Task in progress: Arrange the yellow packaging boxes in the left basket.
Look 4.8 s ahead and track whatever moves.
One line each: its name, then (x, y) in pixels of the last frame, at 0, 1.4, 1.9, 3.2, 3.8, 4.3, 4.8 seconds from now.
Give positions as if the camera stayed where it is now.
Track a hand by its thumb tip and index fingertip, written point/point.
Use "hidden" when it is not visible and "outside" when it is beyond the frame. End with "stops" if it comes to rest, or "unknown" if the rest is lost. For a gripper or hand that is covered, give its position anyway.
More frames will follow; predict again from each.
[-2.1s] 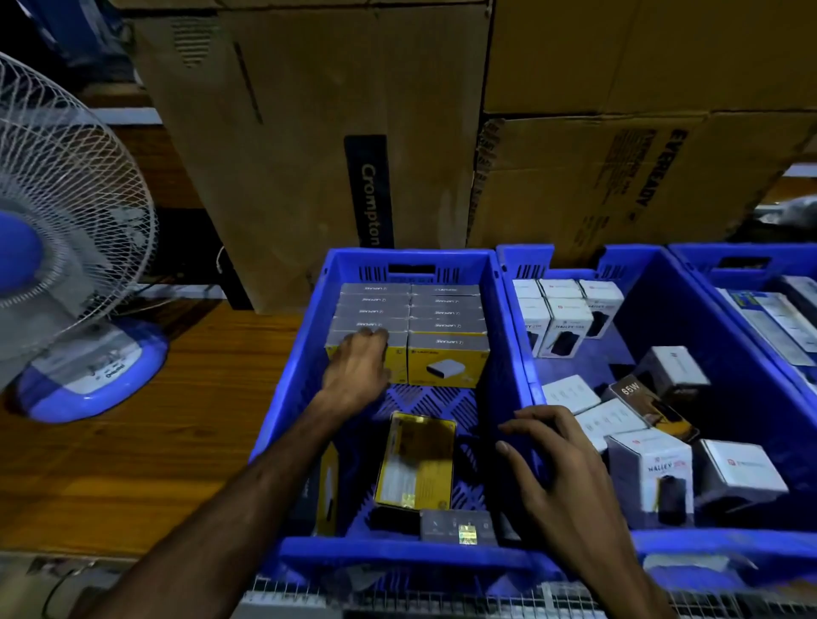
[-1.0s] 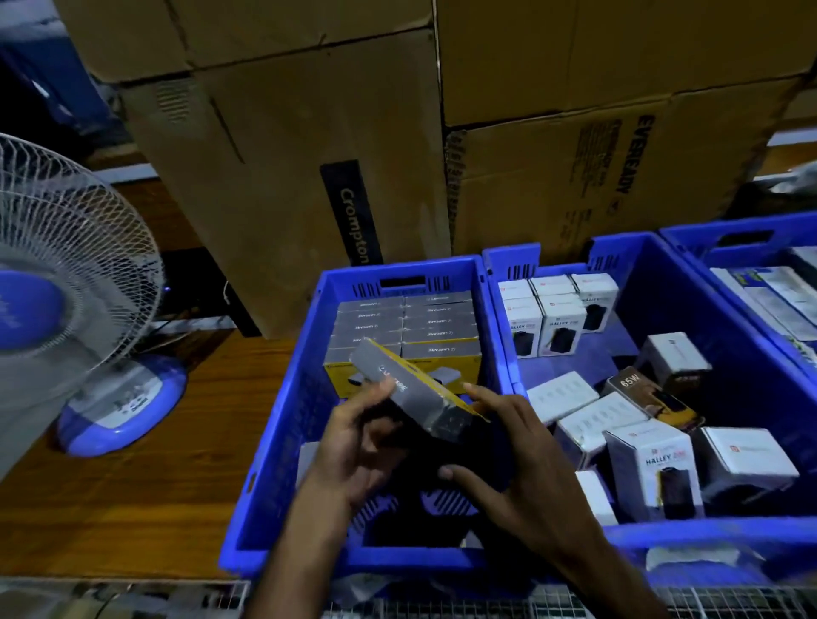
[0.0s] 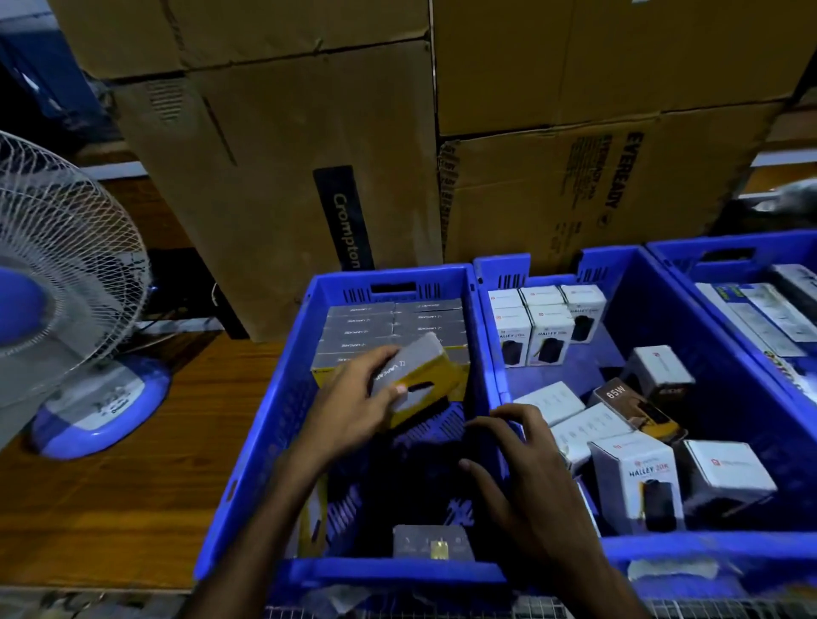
yellow and grey box: (411, 380) (433, 388) stops
yellow and grey box: (431, 544) (431, 544) (431, 544) (397, 415) (302, 389) (340, 380) (352, 382)
left hand: (404, 383)/(404, 347) (441, 393)/(436, 346) (429, 546)/(441, 496) (353, 429)/(343, 395) (332, 391)/(313, 364) (356, 389)/(341, 366) (355, 388)/(357, 366)
right hand: (464, 462)/(470, 427) (474, 457)/(486, 407) (483, 449)/(492, 412) (447, 447)/(456, 408) (400, 498)/(408, 475) (471, 478)/(473, 464) (470, 481)/(472, 471)

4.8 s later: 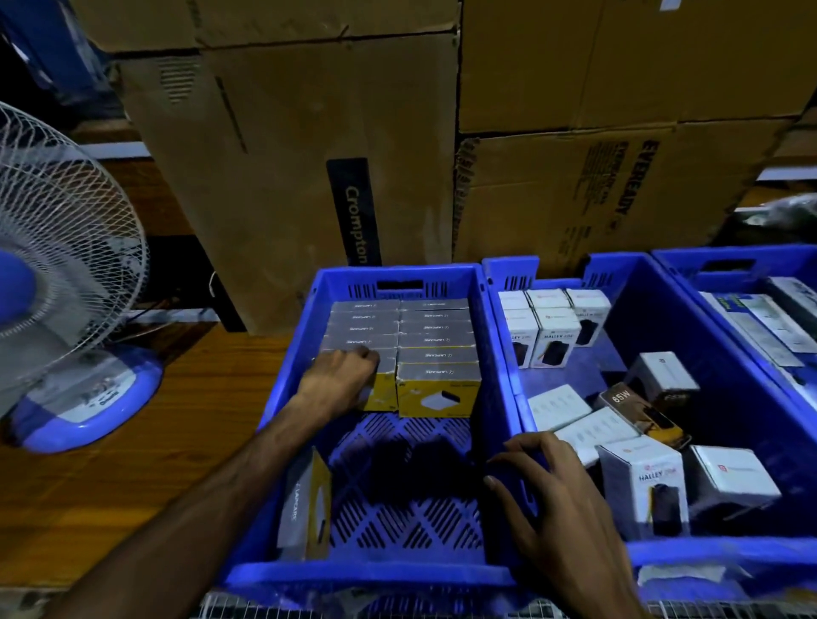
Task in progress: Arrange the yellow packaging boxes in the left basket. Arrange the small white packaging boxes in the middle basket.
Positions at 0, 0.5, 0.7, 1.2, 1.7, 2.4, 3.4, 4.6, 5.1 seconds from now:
yellow and grey box: (306, 507) (306, 507) (306, 507) (306, 507) (328, 496) (368, 420) (362, 407) (351, 406) (351, 406)
left hand: (361, 386)/(364, 364) (355, 388)/(374, 349) (365, 398)/(370, 341) (314, 484)/(309, 456) (332, 507)/(333, 418) (367, 431)/(371, 392) (366, 419)/(362, 379) (632, 432)/(630, 411) (627, 394)/(624, 382)
right hand: (489, 484)/(490, 473) (491, 486)/(492, 476) (492, 478)/(494, 472) (506, 491)/(502, 475) (508, 489)/(504, 476) (516, 490)/(508, 481) (511, 490)/(506, 482) (741, 448)/(737, 441) (675, 381)/(638, 341)

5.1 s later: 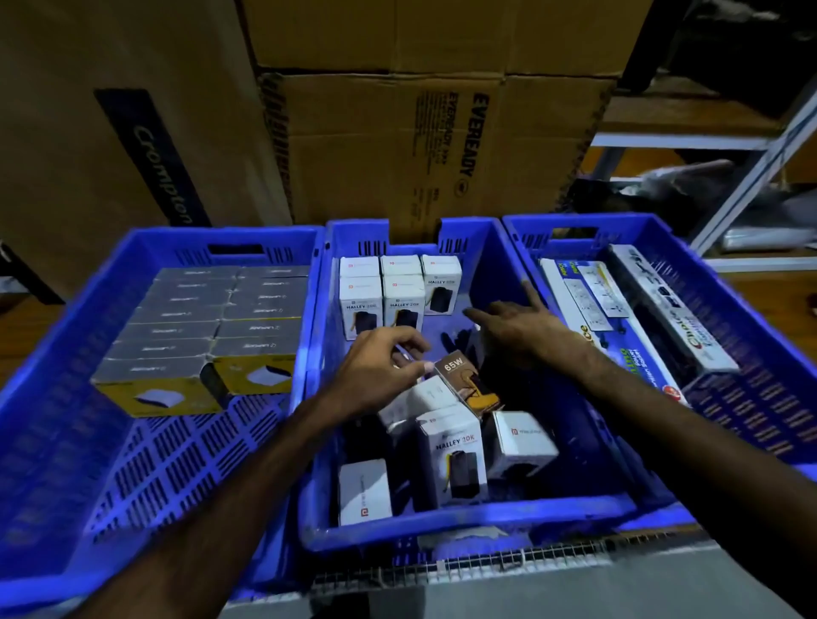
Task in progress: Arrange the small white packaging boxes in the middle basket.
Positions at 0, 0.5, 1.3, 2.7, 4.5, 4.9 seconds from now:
small white Halley box: (492, 340) (475, 295) (397, 277) (444, 294) (435, 275) (435, 275)
small white Halley box: (385, 379) (385, 379) (385, 379) (385, 379) (370, 361) (389, 314)
left hand: (431, 363)/(429, 352) (428, 345)/(422, 315) (399, 322)/(403, 301) (388, 318)/(386, 298) (339, 298)/(336, 288) (362, 292)/(344, 272)
right hand: (498, 348)/(471, 308) (488, 306)/(489, 250) (452, 271)/(440, 246) (447, 329)/(448, 299) (365, 386)/(377, 362) (406, 304)/(401, 296)

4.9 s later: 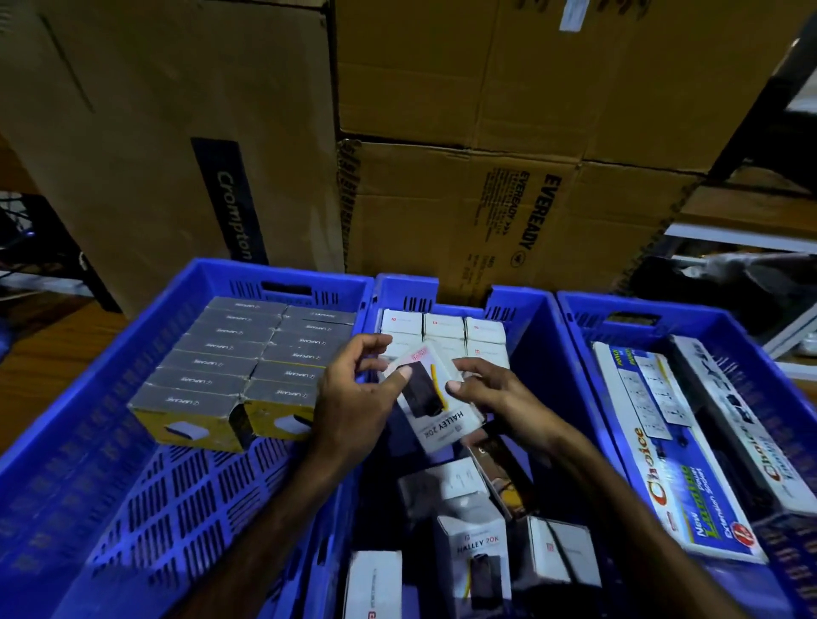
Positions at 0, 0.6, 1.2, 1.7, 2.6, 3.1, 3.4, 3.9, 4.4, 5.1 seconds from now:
small white Halley box: (431, 397) (444, 381) (435, 359) (403, 374) (395, 388) (402, 387) stops
small white Halley box: (443, 488) (443, 488) (443, 488) (443, 488) (443, 488) (443, 488) (439, 487) (462, 428) (467, 399) (465, 381)
left hand: (406, 366)/(390, 342) (415, 379)/(413, 344) (414, 407)/(393, 333) (356, 391)/(368, 343) (371, 397)/(385, 359) (405, 414)/(415, 383) (416, 415)/(423, 387) (423, 408)/(424, 373) (444, 429)/(438, 378) (407, 384)/(396, 350)
right hand: (449, 384)/(444, 371) (463, 341)/(473, 297) (447, 368)/(448, 327) (415, 392)/(424, 351) (413, 408)/(417, 373) (490, 453)/(470, 421) (491, 504)/(450, 447) (463, 405)/(463, 389) (475, 352)/(470, 314) (473, 393)/(481, 353)

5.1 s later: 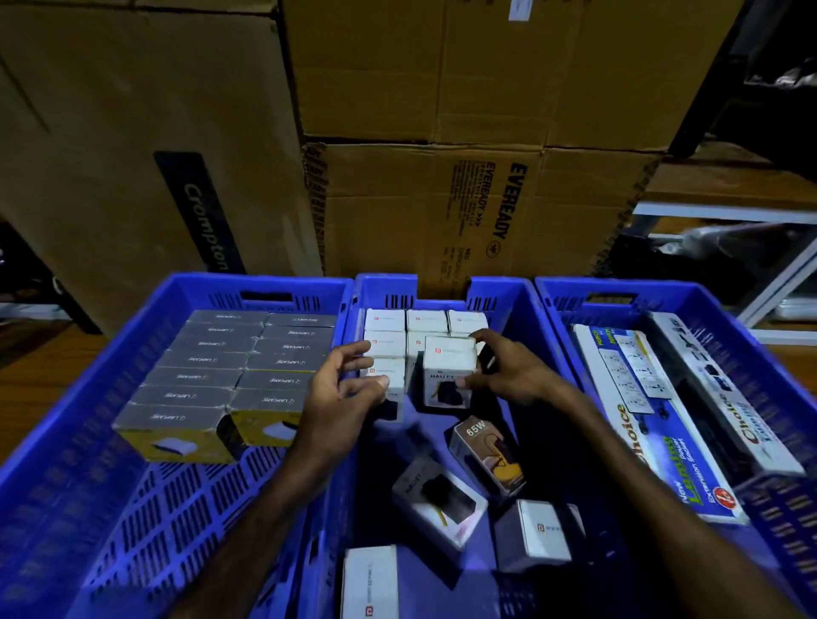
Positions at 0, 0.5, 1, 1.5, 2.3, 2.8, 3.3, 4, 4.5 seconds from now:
small white Halley box: (448, 373) (428, 384) (428, 390) stops
small white box with brown 65W side: (486, 457) (486, 457) (486, 457) (484, 453) (493, 381) (519, 386) (493, 378) (485, 388) (474, 389)
left hand: (387, 380)/(375, 349) (377, 384)/(379, 357) (386, 387)/(387, 362) (403, 396)/(403, 377) (474, 395)/(444, 342) (495, 399)/(496, 351) (483, 382)/(488, 336) (470, 407)/(484, 356) (407, 539)/(446, 479)
right hand: (457, 384)/(463, 345) (441, 394)/(461, 372) (445, 412)/(464, 403) (474, 453)/(493, 419) (488, 405)/(503, 338) (536, 420)/(545, 342) (552, 434)/(559, 370) (557, 427)/(563, 372) (554, 426)/(558, 375)

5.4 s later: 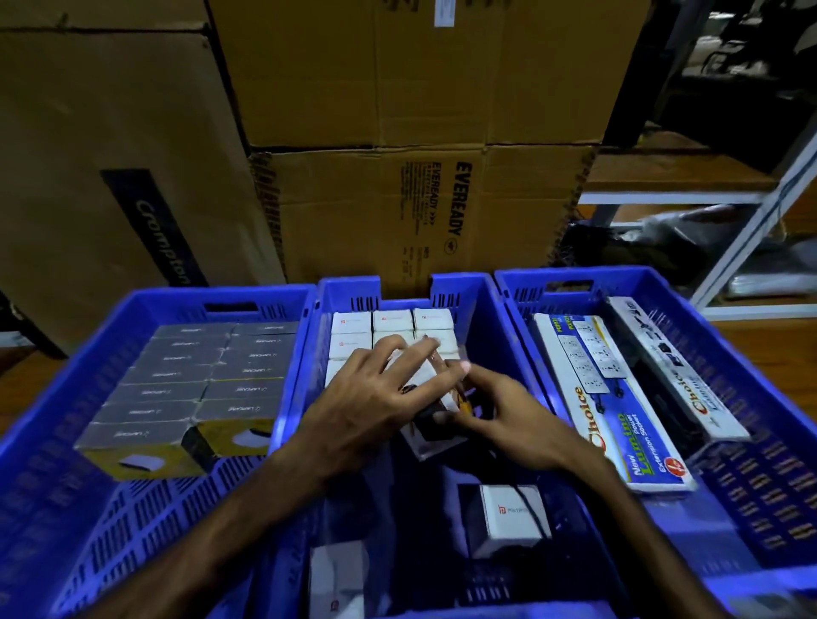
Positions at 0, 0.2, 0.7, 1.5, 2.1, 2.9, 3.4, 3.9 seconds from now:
small white Halley box: (428, 408) (407, 398) (358, 392) (332, 405) (342, 422) (354, 426) stops
small white Halley box: (508, 519) (508, 519) (508, 519) (508, 519) (508, 519) (508, 519) (506, 515) (455, 443)
left hand: (391, 394)/(457, 360) (378, 419)/(391, 318) (358, 404)/(375, 350) (339, 403)/(343, 360) (343, 400)/(347, 397) (481, 527)/(486, 465) (501, 529)/(490, 494) (436, 433)/(427, 396)
right hand: (433, 412)/(430, 370) (431, 426)/(430, 383) (430, 417)/(427, 366) (468, 399)/(467, 381) (476, 404)/(474, 386) (490, 399)/(484, 383) (493, 399)/(486, 386) (476, 415)/(468, 375)

